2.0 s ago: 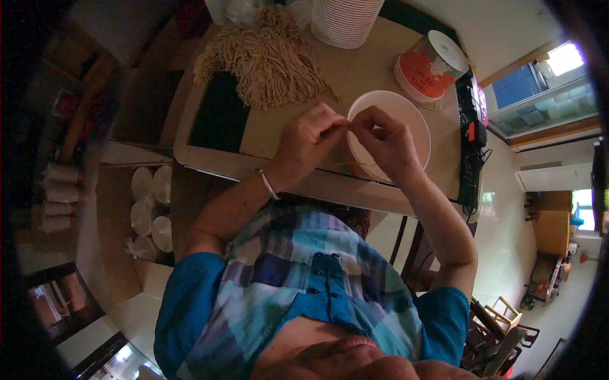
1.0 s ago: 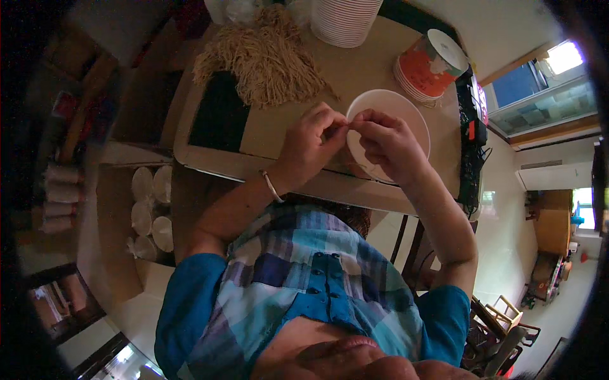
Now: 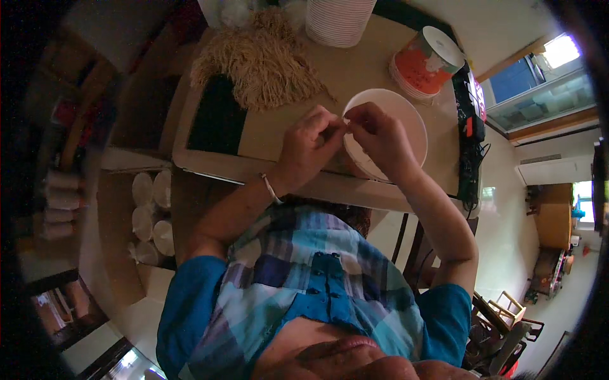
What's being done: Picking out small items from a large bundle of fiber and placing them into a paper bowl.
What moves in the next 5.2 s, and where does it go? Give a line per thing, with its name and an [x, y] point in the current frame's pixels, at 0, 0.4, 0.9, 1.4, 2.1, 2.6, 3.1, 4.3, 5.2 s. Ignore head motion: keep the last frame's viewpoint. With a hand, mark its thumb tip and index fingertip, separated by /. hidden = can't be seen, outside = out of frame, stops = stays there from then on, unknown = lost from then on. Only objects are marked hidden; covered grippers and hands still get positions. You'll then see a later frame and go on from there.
right hand: [351, 127]/[352, 116] [354, 126]/[352, 125] [354, 128]/[352, 125] [351, 133]/[350, 130] stops

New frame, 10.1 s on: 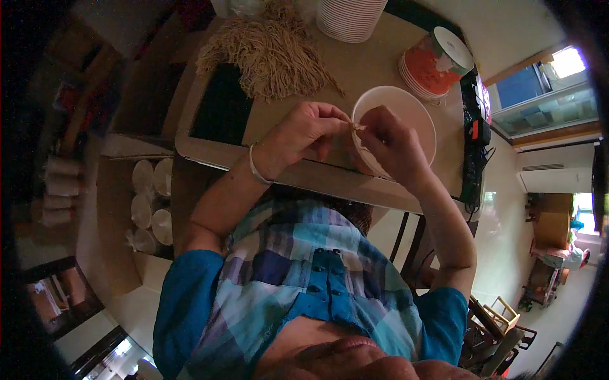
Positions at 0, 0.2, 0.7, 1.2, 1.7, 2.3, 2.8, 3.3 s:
single strand of tan twine: [356, 133] [360, 138] [341, 115] [345, 120] [353, 133] [356, 132] [360, 138] [363, 146]
left hand: [345, 123]/[348, 126] [353, 125]/[354, 127] [337, 117]/[339, 118] [347, 122]/[341, 125] [350, 128]/[347, 127] [353, 127]/[350, 128] [357, 128]/[353, 128] [358, 130]/[361, 120]
right hand: [361, 135]/[363, 125] [365, 137]/[367, 123] [351, 136]/[348, 121] [353, 143]/[353, 126] [358, 139]/[360, 132] [364, 139]/[363, 131] stops

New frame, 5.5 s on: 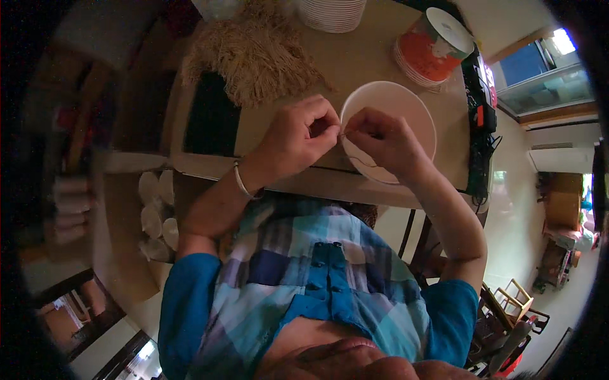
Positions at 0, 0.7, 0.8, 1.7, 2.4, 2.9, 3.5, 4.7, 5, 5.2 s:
left hand: [335, 128]/[332, 127] [338, 136]/[338, 129] [340, 136]/[339, 130] [335, 137]/[335, 131] [339, 135]/[337, 127] [336, 130]/[338, 127] [335, 130]/[334, 122] [332, 140]/[332, 135] [330, 125]/[330, 120] [340, 131]/[342, 120]

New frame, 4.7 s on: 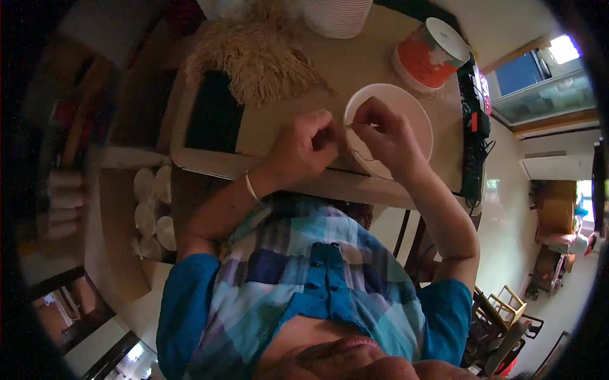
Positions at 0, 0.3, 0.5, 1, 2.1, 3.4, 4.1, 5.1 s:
left hand: [333, 139]/[333, 133] [331, 124]/[332, 120] [340, 130]/[342, 120] [338, 131]/[337, 125] [342, 136]/[339, 128] [338, 128]/[340, 125] [335, 128]/[337, 123] [335, 134]/[334, 128]
right hand: [354, 127]/[355, 123] [353, 129]/[355, 127] [351, 130]/[352, 126] [354, 134]/[353, 127] [353, 126]/[354, 127] [345, 134]/[342, 126] [344, 133]/[345, 134] [343, 136]/[344, 131]

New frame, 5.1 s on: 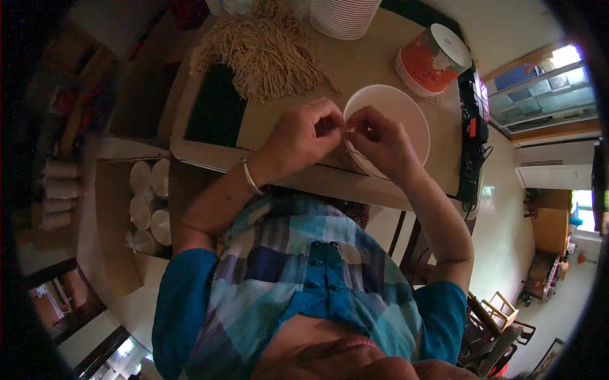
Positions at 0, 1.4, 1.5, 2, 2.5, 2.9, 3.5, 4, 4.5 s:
right hand: [348, 135]/[348, 129] [352, 129]/[353, 127] [355, 131]/[356, 127] [361, 129]/[362, 126] [363, 128]/[362, 126] [360, 131]/[361, 131] [361, 128]/[359, 123] [361, 127]/[359, 124] [366, 128]/[364, 128]

